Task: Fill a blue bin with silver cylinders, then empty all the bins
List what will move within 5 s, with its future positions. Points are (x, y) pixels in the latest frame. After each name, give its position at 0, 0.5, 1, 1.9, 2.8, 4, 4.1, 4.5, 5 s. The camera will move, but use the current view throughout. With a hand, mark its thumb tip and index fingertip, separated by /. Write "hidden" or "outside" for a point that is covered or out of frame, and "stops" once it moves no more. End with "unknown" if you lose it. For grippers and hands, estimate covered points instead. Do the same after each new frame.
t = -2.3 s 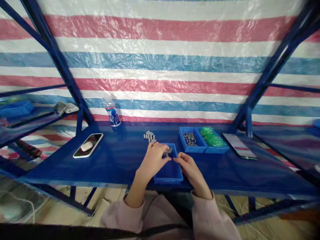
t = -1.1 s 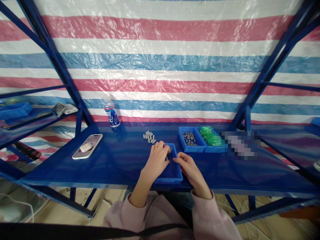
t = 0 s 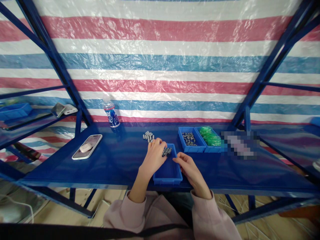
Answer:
silver cylinder: hidden hidden hidden (150, 145) (152, 142) (169, 155) (169, 155) hidden hidden
left hand: (165, 155)/(167, 149) (149, 142)/(153, 138) (148, 152)/(156, 140) (145, 154)/(151, 145) (153, 143)/(151, 142) (169, 160)/(171, 158) (168, 158)/(172, 155) (166, 151)/(171, 146) (146, 143)/(153, 139)

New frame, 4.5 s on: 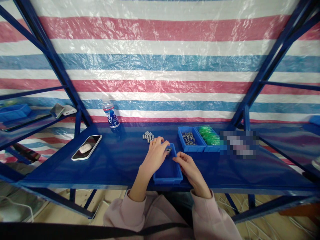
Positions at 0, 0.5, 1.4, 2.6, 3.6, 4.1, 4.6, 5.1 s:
silver cylinder: hidden hidden hidden (146, 153) (147, 157) (146, 159) (153, 145) (158, 148)
left hand: (166, 150)/(170, 146) (146, 143)/(152, 139) (146, 147)/(152, 140) (146, 155)/(147, 152) (146, 161)/(149, 158) (146, 158)/(145, 159) (153, 147)/(154, 143) (155, 151)/(161, 148)

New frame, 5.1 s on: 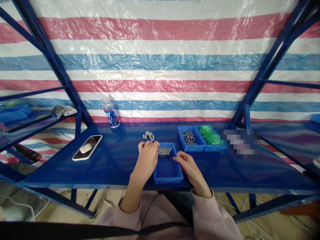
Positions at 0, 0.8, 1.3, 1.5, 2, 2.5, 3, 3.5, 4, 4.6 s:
silver cylinder: hidden hidden hidden hidden hidden hidden hidden (146, 146) (149, 143) (160, 155)
left hand: (155, 151)/(161, 148) (155, 156)/(157, 143) (155, 153)/(157, 144) (155, 152)/(158, 144) (160, 153)/(158, 141) (163, 159)/(162, 140) (164, 156)/(162, 138) (147, 146)/(149, 140) (150, 146)/(151, 140) (156, 162)/(162, 159)

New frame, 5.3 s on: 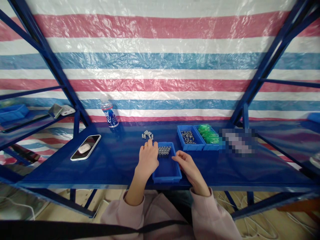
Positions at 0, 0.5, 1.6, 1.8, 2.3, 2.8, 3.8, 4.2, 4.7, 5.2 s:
blue plastic bin: (166, 163) (166, 163) (167, 163) (166, 163) (166, 163) (166, 163) (155, 159) (156, 160) (150, 162) (150, 162)
left hand: (152, 157)/(156, 147) (154, 156)/(156, 144) (155, 154)/(156, 143) (153, 156)/(156, 143) (154, 156)/(155, 142) (154, 156)/(156, 142) (146, 153)/(145, 139) (146, 152)/(146, 139) (142, 153)/(142, 143) (141, 153)/(142, 142)
right hand: (171, 156)/(177, 159) (171, 155)/(178, 159) (172, 156)/(178, 159) (171, 156)/(177, 159) (171, 156)/(178, 159) (171, 156)/(177, 159) (163, 146)/(167, 154) (163, 139)/(163, 141) (155, 142)/(152, 138) (155, 143)/(152, 140)

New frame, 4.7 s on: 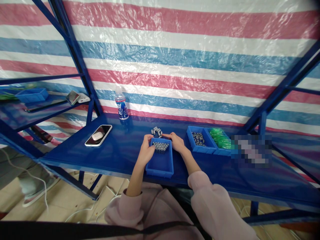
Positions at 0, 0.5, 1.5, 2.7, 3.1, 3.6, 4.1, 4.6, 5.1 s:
silver cylinder: hidden (163, 134) (181, 142) (168, 148) (167, 147) hidden hidden hidden hidden
left hand: (152, 148)/(154, 138) (152, 147)/(153, 137) (157, 140)/(157, 137) stops
right hand: (165, 139)/(162, 135) (165, 140)/(162, 137) (182, 143)/(180, 143) (171, 148)/(167, 148) (171, 146)/(167, 147) (171, 145)/(168, 141) (167, 145)/(167, 141) (165, 135)/(159, 132) (163, 138)/(160, 135)

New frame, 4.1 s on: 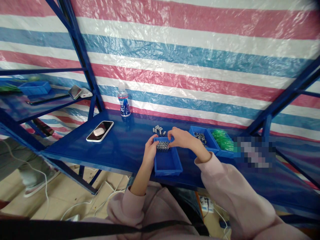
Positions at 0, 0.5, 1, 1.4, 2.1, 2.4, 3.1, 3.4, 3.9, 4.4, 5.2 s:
silver cylinder: (165, 133) (164, 133) (164, 133) (167, 133) (168, 145) (168, 146) hidden hidden hidden hidden hidden
left hand: (159, 141)/(158, 135) (159, 141)/(158, 135) (160, 141)/(158, 134) (159, 141)/(159, 135) (159, 141)/(159, 135) (159, 141)/(158, 135) (156, 137)/(158, 135) (156, 137)/(158, 135) (157, 140)/(158, 135) (158, 145)/(158, 135) (177, 170)/(176, 165)
right hand: (169, 144)/(169, 140) (167, 134)/(160, 131) (165, 137)/(162, 134) (168, 133)/(169, 130) (173, 146)/(171, 147) (172, 145)/(171, 148) (172, 147)/(170, 147) (172, 149)/(173, 145) (168, 132)/(162, 126) (158, 131)/(160, 128) (162, 132)/(161, 129)

